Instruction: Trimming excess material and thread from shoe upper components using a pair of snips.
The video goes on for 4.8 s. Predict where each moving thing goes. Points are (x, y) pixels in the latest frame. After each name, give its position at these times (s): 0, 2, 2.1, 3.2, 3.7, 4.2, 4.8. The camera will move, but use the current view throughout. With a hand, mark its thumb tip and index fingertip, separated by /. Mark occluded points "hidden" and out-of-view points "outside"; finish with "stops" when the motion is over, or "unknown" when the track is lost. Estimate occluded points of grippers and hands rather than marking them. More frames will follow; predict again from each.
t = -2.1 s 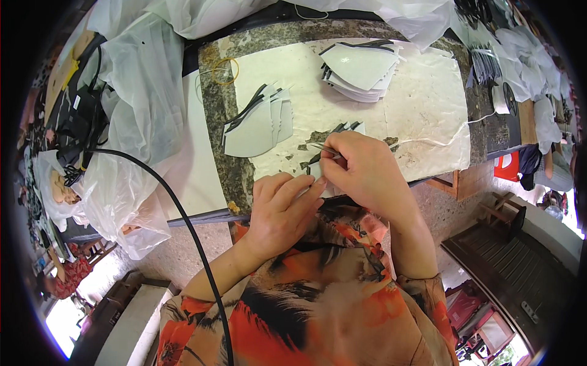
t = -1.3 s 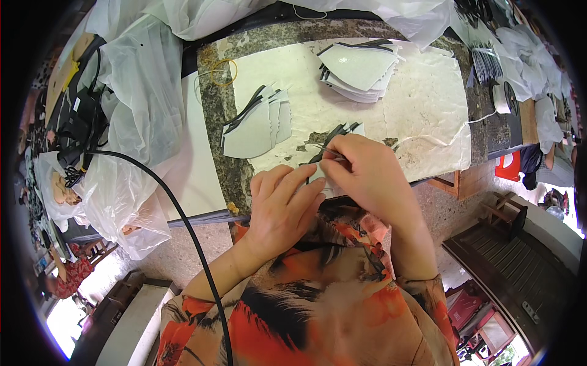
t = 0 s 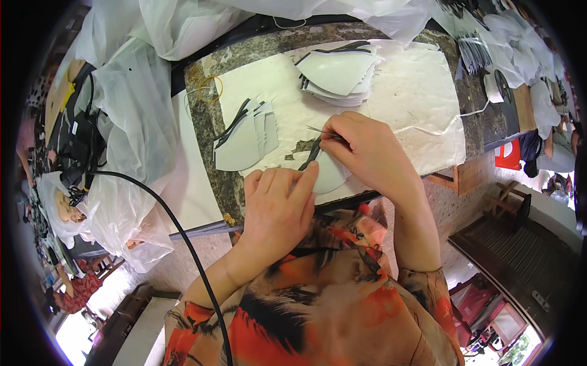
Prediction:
metal thread snips: (330, 136) (363, 139) (363, 139) (397, 150) (390, 151) (371, 159) (332, 166)
grey shoe panel with black trim: (325, 171) (330, 170) (330, 170) (344, 179) (338, 180) (327, 190) (289, 211)
thin white tape strip: (431, 133) (435, 130) (435, 130) (440, 129) (439, 133) (435, 133) (425, 118)
left hand: (311, 196)/(317, 165) (307, 196)/(318, 152) (307, 196)/(319, 151) (330, 198)/(326, 167) (315, 174)/(314, 172) (327, 180)/(326, 168) (301, 184)/(307, 175)
right hand: (327, 142)/(333, 136) (345, 155)/(350, 142) (346, 155)/(350, 143) (359, 161)/(368, 145) (358, 158)/(365, 145) (344, 169)/(344, 154) (348, 169)/(336, 157)

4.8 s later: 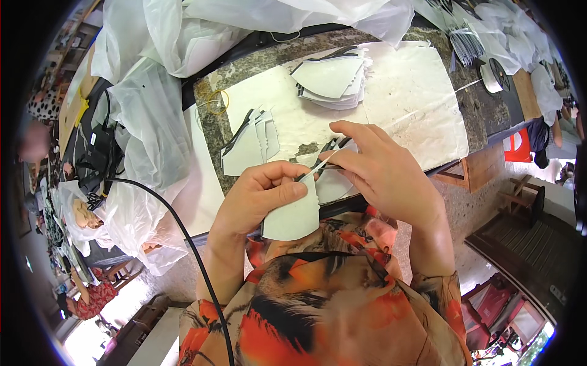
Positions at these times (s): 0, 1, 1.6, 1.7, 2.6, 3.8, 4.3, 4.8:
metal thread snips: (332, 166) (337, 166) hidden hidden (329, 219) (338, 181) (331, 172) (336, 157)
grey shoe panel with black trim: (293, 210) (309, 213) (315, 211) (314, 211) (235, 158) stops
grey shoe panel with black trim: (332, 181) (332, 181) (332, 181) (332, 181) (332, 181) (322, 188) (324, 189) (328, 185)
thin white tape strip: (417, 112) (431, 120) (424, 119) (423, 119) (420, 133) (421, 142) (421, 140) (424, 133)
left hand: (303, 185)/(310, 176) (313, 188)/(317, 174) (317, 186)/(320, 173) (316, 186)/(319, 173) (326, 189)/(327, 180) (309, 212)/(320, 200) (309, 212)/(319, 200) (312, 208)/(320, 192)
right hand: (347, 168)/(335, 157) (348, 171)/(340, 167) (331, 164)/(332, 172) (328, 164)/(331, 175) (330, 217)/(327, 209) (326, 188)/(332, 185) (325, 179)/(331, 174) (329, 165)/(337, 154)

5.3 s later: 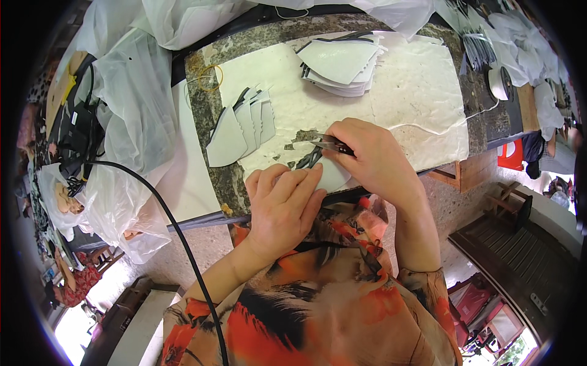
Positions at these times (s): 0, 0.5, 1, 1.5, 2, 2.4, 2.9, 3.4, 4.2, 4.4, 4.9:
metal thread snips: (334, 144) (341, 129) (345, 122) (359, 128) (366, 146) (365, 154) (382, 173) (403, 155) (376, 153) (372, 174) (336, 156)
grey shoe panel with black trim: (329, 174) (332, 166) (331, 166) (331, 165) (327, 172) (325, 174) (328, 185) (334, 179) (324, 184) (307, 186) (302, 195)
thin white tape strip: (431, 132) (434, 114) (439, 116) (441, 123) (445, 126) (441, 127) (443, 131) (457, 136) (447, 128) (449, 125) (443, 116)
left hand: (318, 193)/(319, 168) (317, 183)/(322, 166) (316, 183)/(321, 168) (321, 192)/(316, 158) (320, 187)/(317, 155) (323, 144)/(320, 153) (324, 139)/(315, 148) (304, 120)/(319, 137) (338, 168)/(331, 164) (319, 155)/(316, 161) (312, 160)/(316, 158)
right hand: (328, 153)/(336, 140) (333, 137)/(342, 125) (339, 130)/(348, 124) (345, 127)/(348, 114) (345, 153)/(346, 137) (340, 157)/(342, 141) (348, 172)/(356, 164) (369, 162)/(373, 153) (349, 162)/(346, 151) (355, 176)/(345, 162) (343, 158)/(334, 148)

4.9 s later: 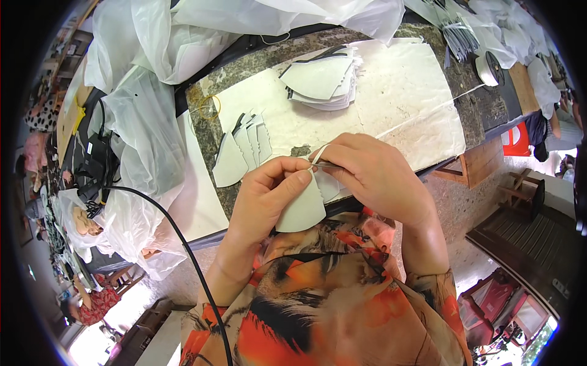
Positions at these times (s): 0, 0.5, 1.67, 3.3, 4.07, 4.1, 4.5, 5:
metal thread snips: (328, 167) (318, 159) (339, 158) (320, 232) (340, 197) (333, 193) (327, 169) (329, 167)
grey shoe panel with black trim: (302, 206) (306, 199) (302, 201) (226, 133) stops
grey shoe panel with black trim: (328, 185) (328, 185) (328, 185) (328, 185) (328, 185) (328, 185) (296, 190) (298, 190)
thin white tape strip: (427, 113) (423, 120) (419, 119) (411, 133) stops
left hand: (306, 173)/(311, 171) (307, 173)/(306, 165) (307, 177)/(294, 140) (306, 204)/(307, 206) (309, 219)/(307, 204) stops
right hand: (335, 168)/(326, 159) (324, 156)/(322, 179) (314, 178)/(313, 167) (316, 239)/(303, 227) (316, 201)/(321, 200) (312, 202)/(318, 200) (321, 177)/(324, 171) (322, 174)/(326, 169)

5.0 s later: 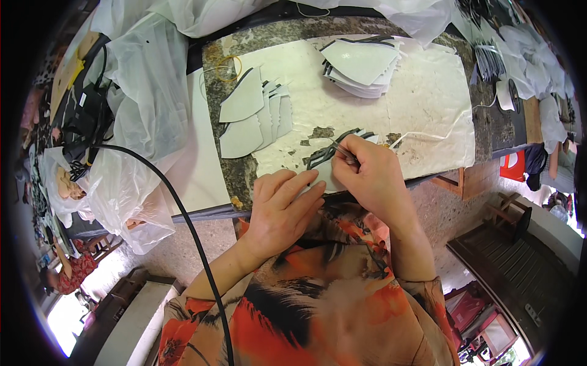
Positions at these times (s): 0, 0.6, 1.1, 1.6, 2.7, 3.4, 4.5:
metal thread snips: (347, 155) (348, 155) (355, 141) (359, 133) (376, 128) (381, 143) hidden
grey shoe panel with black trim: (327, 174) (328, 174) (335, 172) (340, 169) (342, 162) (322, 187) (318, 193)
thin white tape strip: (431, 137) (432, 136) (439, 134) (446, 134) (453, 138) (451, 130) (447, 121)
left hand: (315, 204)/(322, 185) (316, 200)/(322, 181) (325, 196)/(327, 163) (329, 188)/(332, 160) (334, 180)/(331, 145) (330, 165)/(328, 163) (322, 172)/(326, 160)
right hand: (339, 160)/(342, 155) (338, 160)/(342, 155) (350, 148)/(353, 145) (353, 141)/(357, 139) (362, 135)/(362, 133) (365, 150)/(358, 138) (355, 143)/(346, 160)

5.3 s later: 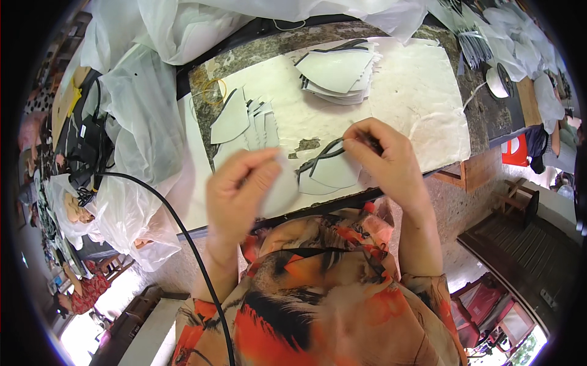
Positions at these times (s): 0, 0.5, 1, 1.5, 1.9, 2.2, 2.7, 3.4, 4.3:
metal thread snips: (369, 140) (328, 217) (372, 175) (351, 150) (351, 147) (355, 148) (364, 146) (368, 136) (363, 145)
grey shoe panel with black trim: (277, 188) (228, 156) stops
grey shoe panel with black trim: (334, 170) (334, 170) (334, 170) (328, 178) (327, 175) (331, 175) (339, 170) (348, 166) (347, 169)
thin white tape strip: (436, 128) (424, 135) (434, 128) (435, 121) (435, 120) (437, 118) (442, 114) (448, 113) (451, 118)
left hand: (274, 168)/(274, 152) (319, 192)/(320, 185) (322, 198)/(324, 176) unknown
right hand: (346, 147)/(347, 144) (339, 220)/(324, 207) (347, 185)/(350, 182) (334, 156)/(340, 154) (338, 155)/(343, 153) (341, 154)/(345, 152) (353, 149)/(359, 147) (365, 138)/(369, 137) (360, 151)/(360, 137)

